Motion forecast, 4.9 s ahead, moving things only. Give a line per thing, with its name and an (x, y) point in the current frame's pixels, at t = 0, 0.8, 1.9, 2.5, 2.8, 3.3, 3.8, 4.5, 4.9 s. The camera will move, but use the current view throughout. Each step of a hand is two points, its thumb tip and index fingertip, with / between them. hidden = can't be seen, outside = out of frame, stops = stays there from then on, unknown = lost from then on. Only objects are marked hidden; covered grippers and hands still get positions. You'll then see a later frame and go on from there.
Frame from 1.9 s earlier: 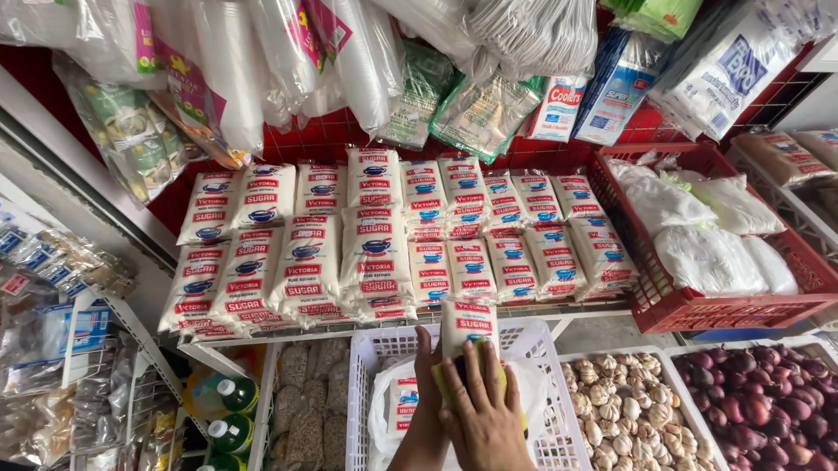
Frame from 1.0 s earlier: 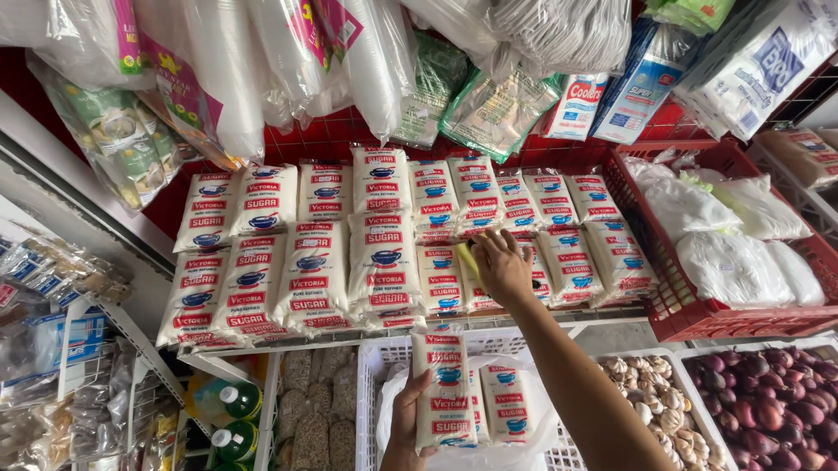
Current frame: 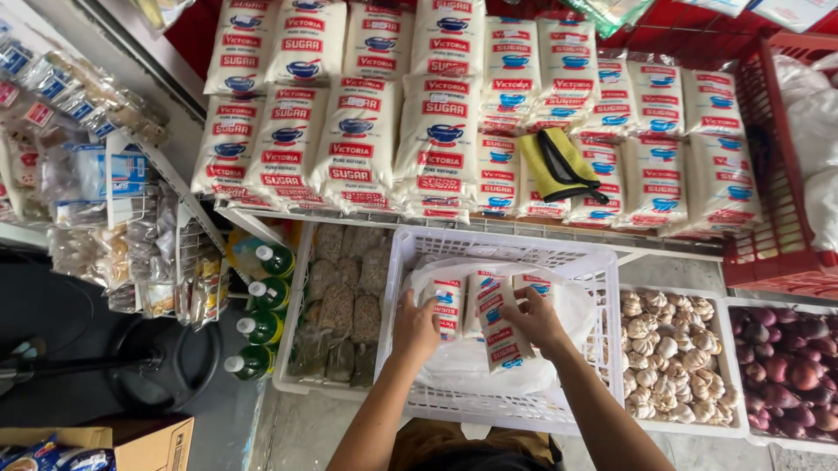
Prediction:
yellow cloth with black trim: (559, 166) (559, 166) (559, 166) (559, 166) (537, 151) (537, 149) (536, 147) (518, 139) (561, 188)
small Victoria sugar packet: (501, 326) (429, 310) (441, 310) (439, 295) stops
small Victoria sugar packet: (568, 68) (568, 68) (568, 68) (568, 68) (568, 68) (568, 68) (554, 46) (549, 183) (498, 219)
left hand: (433, 314)/(432, 293) (410, 319)/(411, 290) (454, 325)/(460, 297) (506, 289)/(500, 268) (531, 235)/(530, 208) (567, 131)/(575, 80) (572, 120)/(586, 35) (496, 163)/(524, 148) (465, 215)/(473, 180)
right hand: (502, 311)/(509, 299) (441, 293)/(449, 284) (485, 339)/(480, 305) (528, 257)/(523, 232) (537, 192)/(541, 154) (512, 187)/(530, 148) (505, 178)/(514, 145) (518, 183)/(527, 151) (580, 203)/(587, 170)

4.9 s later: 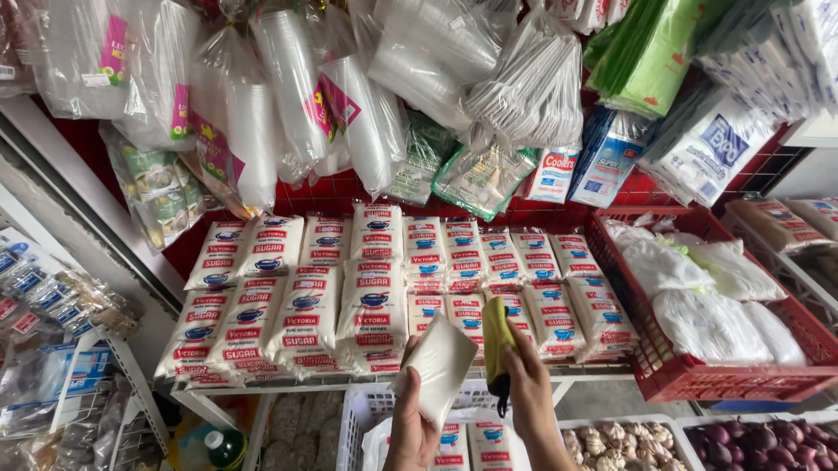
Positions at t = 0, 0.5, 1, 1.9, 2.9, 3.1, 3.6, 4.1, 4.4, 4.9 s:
yellow cloth with black trim: (496, 340) (477, 340) (512, 393) (510, 371) (487, 408) (495, 313) (508, 319) stops
small Victoria sugar packet: (437, 369) (450, 412) (479, 386) (432, 399) (433, 368) (434, 360) (446, 387) (466, 457) (469, 465) (445, 441)
left hand: (411, 369)/(417, 340) (457, 408)/(465, 355) (517, 452)/(497, 357) (375, 378)/(426, 348) (422, 379)/(443, 358) (413, 382)/(452, 367) (452, 433)/(468, 414) outside outside outside
right hand: (505, 349)/(506, 323) (481, 367)/(480, 317) (520, 380)/(483, 360) (505, 384)/(520, 344) (489, 393)/(487, 374) (493, 325)/(498, 301) (488, 402)/(475, 407) outside (491, 470)/(493, 470) (465, 455)/(473, 447)

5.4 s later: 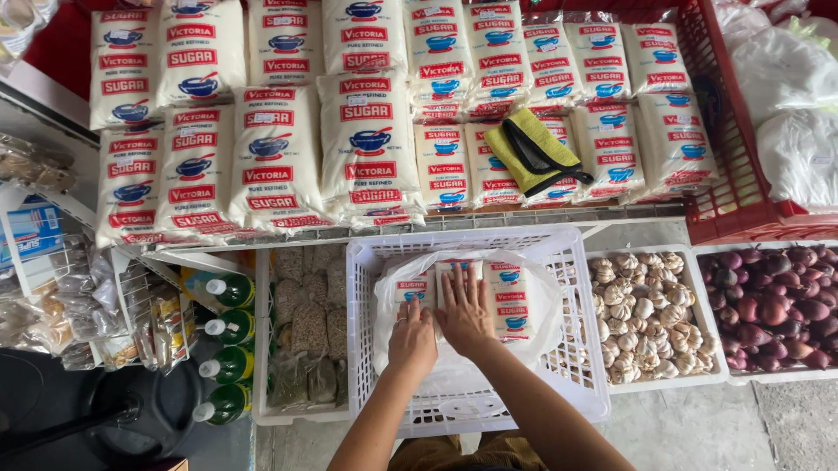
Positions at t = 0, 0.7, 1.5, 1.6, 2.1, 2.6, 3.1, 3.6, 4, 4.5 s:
yellow cloth with black trim: (533, 152) (533, 152) (533, 152) (533, 152) (529, 135) (509, 130) (497, 132) (497, 135) (509, 136) (489, 193)
small Victoria sugar packet: (439, 47) (439, 47) (439, 47) (439, 47) (439, 47) (439, 47) (422, 22) (422, 50) (465, 30) (544, 134)
left hand: (426, 333)/(424, 309) (415, 337)/(419, 307) (455, 314)/(470, 287) (458, 312)/(470, 287) (481, 281)/(477, 266) (496, 149)/(494, 103) (475, 30)/outside (457, 67)/(435, 13) (423, 14)/(447, 5) (457, 160)/(504, 136)
right hand: (439, 308)/(449, 273) (436, 307)/(446, 269) (502, 329)/(500, 279) (500, 327)/(498, 278) (515, 190)/(511, 165) (494, 165)/(493, 122) (491, 160)/(488, 120) (492, 161)/(489, 126) (517, 155)/(511, 127) (498, 230)/(493, 166)

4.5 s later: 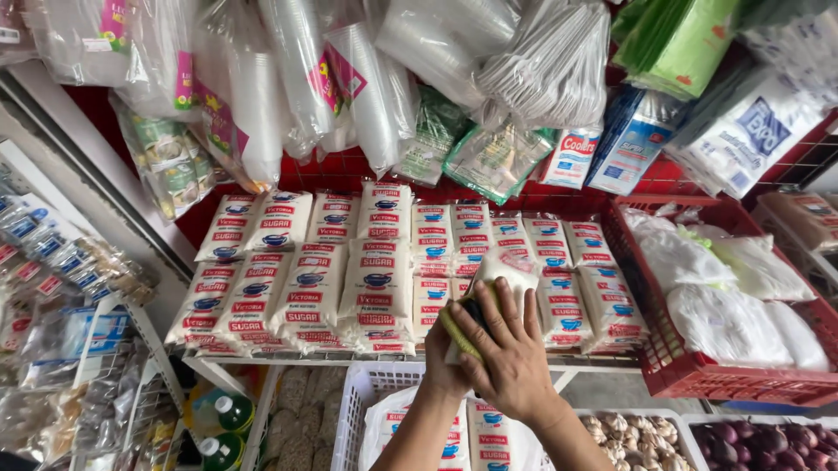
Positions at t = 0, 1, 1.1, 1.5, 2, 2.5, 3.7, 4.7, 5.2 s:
yellow cloth with black trim: (463, 324) (513, 356) (502, 340) (447, 353) (465, 308) (514, 295) (541, 305) stops
small Victoria sugar packet: (500, 288) (469, 332) (452, 336) (433, 330) (459, 360) (461, 363) (472, 468) (509, 448) (504, 443)
left hand: (447, 303)/(480, 290) (391, 301)/(420, 278) (399, 309)/(430, 290) (391, 322)/(444, 312) (436, 332)/(472, 318) (432, 340)/(469, 328) (477, 465)/(470, 453) (506, 444)/(482, 414) (521, 461)/(512, 434)
right hand: (464, 346)/(458, 299) (502, 325)/(481, 314) (488, 328)/(479, 310) (434, 374)/(449, 324) (454, 319)/(458, 284) (509, 278)/(513, 271) (532, 449)/(526, 430) (555, 451)/(545, 429) (555, 450)/(545, 430)

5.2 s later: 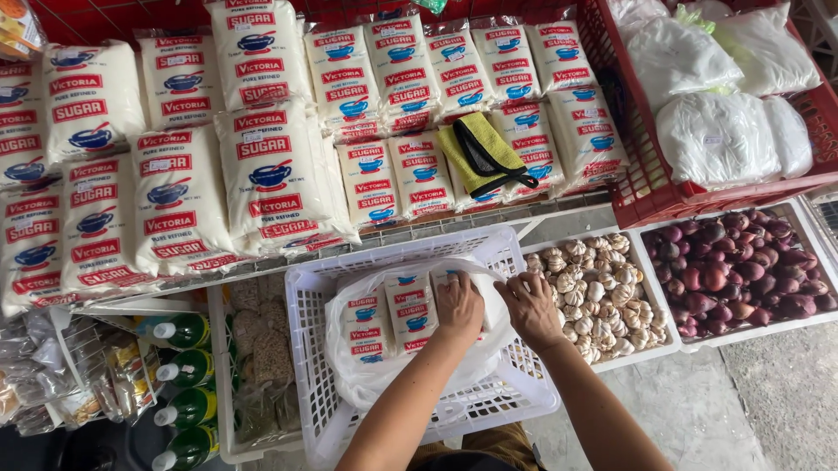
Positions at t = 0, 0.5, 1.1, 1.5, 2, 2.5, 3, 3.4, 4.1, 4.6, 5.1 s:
yellow cloth with black trim: (482, 154) (482, 154) (482, 154) (482, 154) (482, 154) (450, 135) (435, 138) (438, 134) (461, 130) (458, 165) (502, 215)
small Victoria sugar packet: (402, 65) (402, 65) (402, 65) (402, 65) (402, 65) (402, 65) (365, 54) (369, 54) (360, 157) (424, 208) (463, 163)
left hand: (477, 307)/(466, 284) (496, 328)/(479, 280) (492, 325)/(478, 281) (424, 282)/(447, 257) (444, 270)/(452, 252) (435, 182)/(427, 127) (422, 118)/(396, 15) (424, 94)/(394, 21) (307, 163)/(338, 132) (404, 233)/(420, 160) (516, 322)/(501, 167)
right hand: (508, 298)/(497, 282) (510, 298)/(498, 282) (512, 298)/(499, 281) (510, 295)/(499, 278) (482, 243)/(477, 214) (433, 185)/(432, 137) (419, 178)/(416, 137) (420, 177)/(417, 135) (469, 151)/(472, 112) (473, 185)/(475, 108) (528, 189)/(469, 154)

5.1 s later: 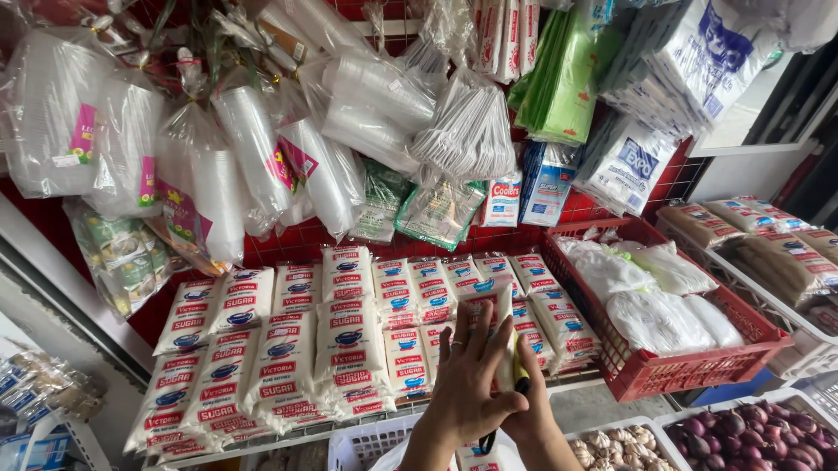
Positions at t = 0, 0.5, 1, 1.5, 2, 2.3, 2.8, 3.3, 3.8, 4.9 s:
yellow cloth with black trim: (519, 369) (503, 344) (436, 369) (476, 330) (492, 321) (503, 343) stops
small Victoria sugar packet: (486, 327) (452, 356) (454, 344) (451, 350) (421, 346) (441, 363) outside outside outside outside
left hand: (525, 399)/(504, 316) (400, 345)/(452, 333) (412, 360)/(451, 340) (432, 348)/(448, 320) (390, 349)/(409, 328) (422, 363)/(415, 341) outside outside outside outside
right hand: (528, 340)/(490, 326) (488, 354)/(490, 330) (429, 393)/(434, 336) (477, 321)/(480, 304) (476, 319)/(479, 298) (465, 344)/(447, 342) (483, 451)/(484, 449) outside outside outside

